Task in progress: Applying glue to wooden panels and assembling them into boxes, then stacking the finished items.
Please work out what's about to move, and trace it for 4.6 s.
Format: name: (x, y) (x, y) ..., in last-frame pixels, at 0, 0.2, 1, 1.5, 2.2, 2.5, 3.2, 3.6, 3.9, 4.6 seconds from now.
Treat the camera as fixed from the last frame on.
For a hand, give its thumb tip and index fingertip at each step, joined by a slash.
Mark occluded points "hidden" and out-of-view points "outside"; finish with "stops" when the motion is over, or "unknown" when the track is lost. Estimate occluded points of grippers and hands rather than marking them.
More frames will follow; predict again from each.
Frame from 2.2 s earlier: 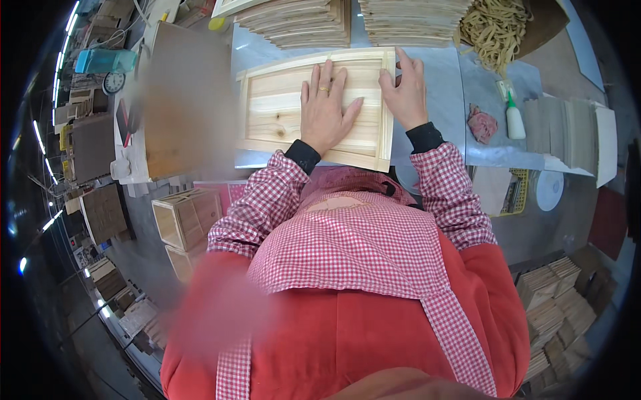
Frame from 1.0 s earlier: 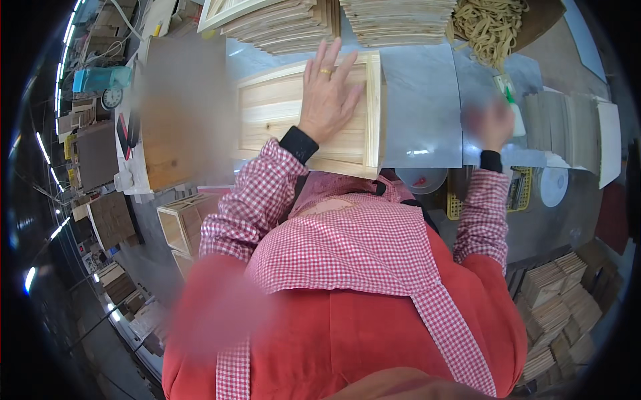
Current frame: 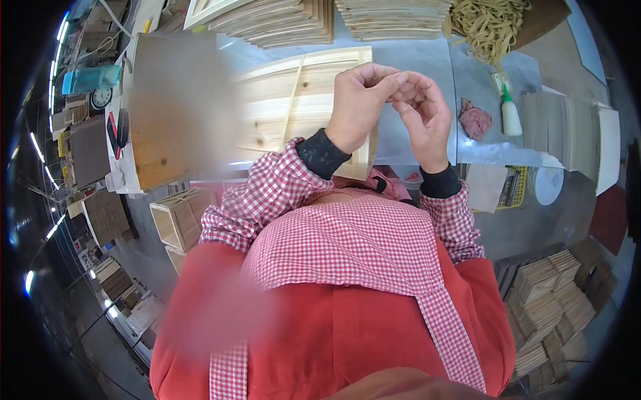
white glue bottle with green nozzle: (510, 115) (510, 115) (519, 126) (455, 77) (431, 63) (440, 64) (506, 120) stops
left hand: (402, 78)/(404, 77) (385, 75)/(387, 77) (331, 42)/(332, 39) (335, 44)/(336, 41) (338, 43)/(337, 39) (335, 45)/(335, 42) (325, 47)/(324, 43) (335, 43)/(334, 41) stops
right hand: (401, 104)/(401, 76) (408, 120)/(411, 91) (515, 126)/(524, 133) (455, 83)/(479, 62) (428, 74)/(447, 41) (438, 76)/(458, 45) (500, 126)/(512, 136) (411, 83)/(410, 60) (369, 73)/(363, 49) (465, 95)/(471, 88)

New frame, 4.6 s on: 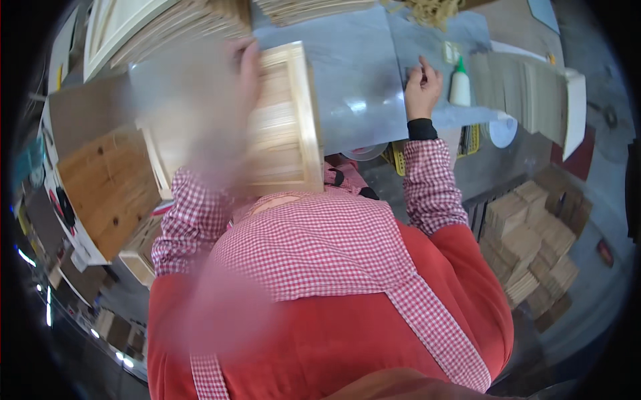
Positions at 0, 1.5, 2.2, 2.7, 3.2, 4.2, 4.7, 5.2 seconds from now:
left hand: (255, 45)/(255, 42) (288, 71)/(291, 60) (282, 47)/(283, 45) (283, 46)/(284, 45) (283, 46)/(284, 45) (283, 45)/(284, 44) (287, 44)/(286, 44) (295, 45)/(287, 45)
right hand: (412, 68)/(417, 58) (304, 64)/(308, 62) (309, 37)/(311, 40) (304, 37)/(309, 39) (308, 38)/(312, 39) (303, 37)/(309, 39) (307, 37)/(306, 38) (309, 37)/(306, 38)

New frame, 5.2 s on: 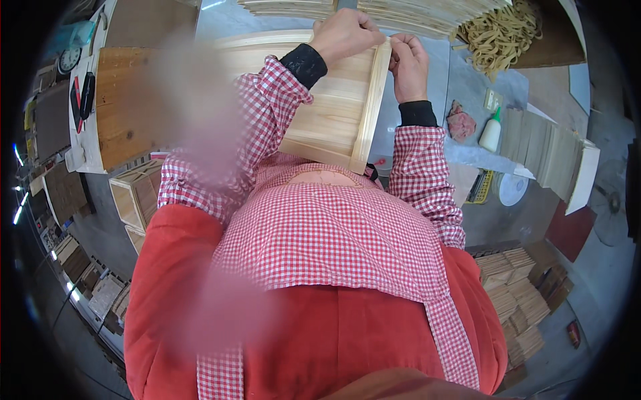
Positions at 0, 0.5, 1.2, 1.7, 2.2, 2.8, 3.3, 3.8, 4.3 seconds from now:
open wooden box: (302, 98) (302, 98) (302, 98) (303, 95) (304, 94) (300, 95) (294, 101) (300, 99) (283, 109)
tan rubber band: (304, 56) (304, 56) (304, 56) (304, 56) (304, 56) (304, 56) (290, 69) (278, 82) (267, 94)
left hand: (382, 40)/(372, 39) (377, 37)/(372, 38) (368, 27)/(373, 26) (368, 45)/(382, 34) (369, 48)/(387, 35) (363, 48)/(381, 24) (338, 63)/(345, 37) (245, 26)/(248, 30) (257, 142)/(262, 138)
right hand: (395, 40)/(392, 39) (394, 39)/(392, 41) (399, 31)/(392, 35) (386, 58)/(393, 42) (383, 59)/(393, 43) (386, 59)/(403, 39) (387, 76)/(406, 48) (359, 103)/(384, 72) (363, 95)/(390, 66)

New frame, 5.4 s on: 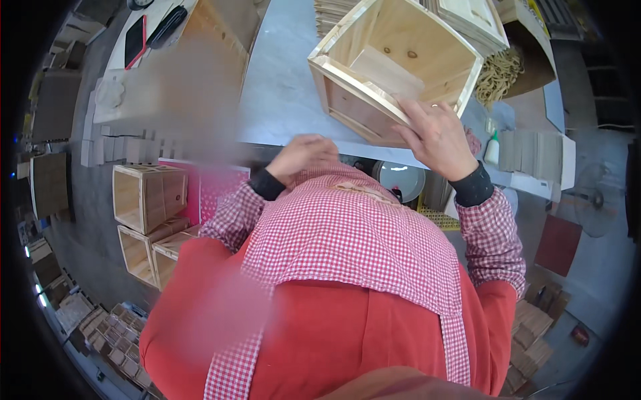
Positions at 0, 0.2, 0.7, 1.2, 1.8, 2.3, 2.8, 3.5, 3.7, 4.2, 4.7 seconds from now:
open wooden box: (396, 72) (395, 77) (396, 68) (394, 66) (384, 69) (411, 67) (416, 82) (408, 97) (409, 95) (406, 90) (390, 61)
tan rubber band: hidden hidden hidden hidden hidden (428, 92) (433, 94) (425, 125) (424, 127) hidden hidden
left hand: (326, 140)/(334, 150) (284, 79)/(294, 79) (316, 49)/(316, 51) outside outside (461, 58)/(456, 31) (472, 68)/(466, 46) (483, 96)/(488, 67) (446, 146)/(461, 113) (427, 142)/(452, 113) (415, 155)/(425, 136)
right hand: (403, 130)/(402, 97) (455, 116)/(471, 101) (444, 134)/(452, 129) (485, 64)/(481, 68) (476, 56)/(477, 63) (454, 77)/(445, 81) (483, 64)/(477, 62) (443, 111)/(435, 112) (446, 112)/(435, 113) (444, 133)/(436, 141) (434, 92)/(436, 87)

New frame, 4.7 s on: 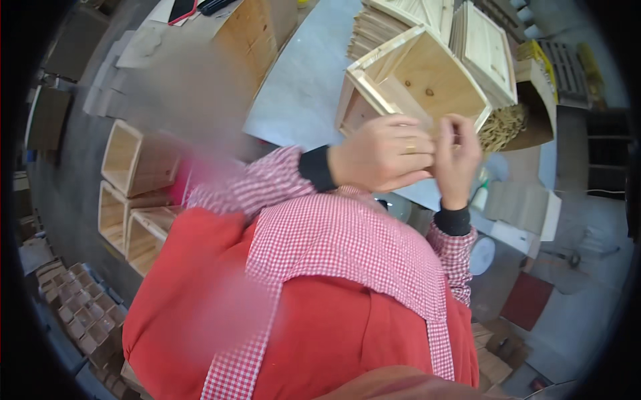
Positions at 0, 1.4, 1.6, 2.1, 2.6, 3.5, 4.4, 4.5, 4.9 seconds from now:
open wooden box: (416, 90) (387, 107) (388, 105) (399, 118) (422, 115) (218, 224) (181, 168) (181, 168) (189, 153)
left hand: (419, 175)/(431, 160) (405, 41)/(400, 45) (403, 42)/(399, 49) (419, 40)/(416, 55) (408, 82)/(397, 83) (208, 236)/(212, 226) (166, 235)/(166, 231) (166, 238)/(164, 235) (155, 209)/(140, 198)
right hand: (445, 125)/(447, 122) (399, 60)/(414, 44) (398, 62)/(413, 44) (410, 56)/(415, 40) (485, 116)/(493, 110) (245, 152)/(253, 142) (198, 139)/(201, 132) (198, 139)/(202, 132) (178, 122)/(167, 103)

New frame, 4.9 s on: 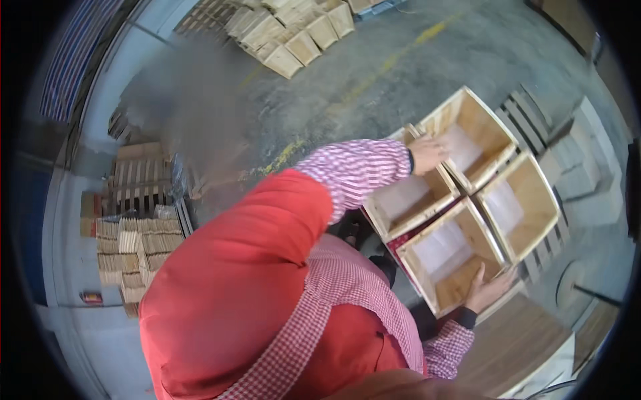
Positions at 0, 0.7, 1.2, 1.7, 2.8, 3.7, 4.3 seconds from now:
open wooden box: (451, 257) (449, 263) (401, 191) (317, 65) (198, 61) (194, 49) (212, 28)
open wooden box: (406, 195) (375, 191) (271, 137) (227, 173) (212, 142) (201, 107) (200, 92)
open wooden box: (468, 138) (393, 107) (215, 116) (181, 190) (185, 139) hidden hidden
open wooden box: (518, 205) (514, 214) (487, 151) (371, 26) (203, 35) (204, 31) (225, 18)
left hand: (426, 169)/(448, 153) (388, 149)/(392, 145) (251, 134)/(247, 135) (207, 187)/(206, 194) (201, 139)/(204, 150) (183, 103)/(183, 110) (179, 91)/(178, 96)
right hand: (486, 264)/(512, 264) (485, 254)/(499, 247) (448, 180)/(467, 181) (343, 49)/(356, 43) (197, 45)/(203, 42) (196, 39)/(201, 38) (218, 21)/(222, 21)

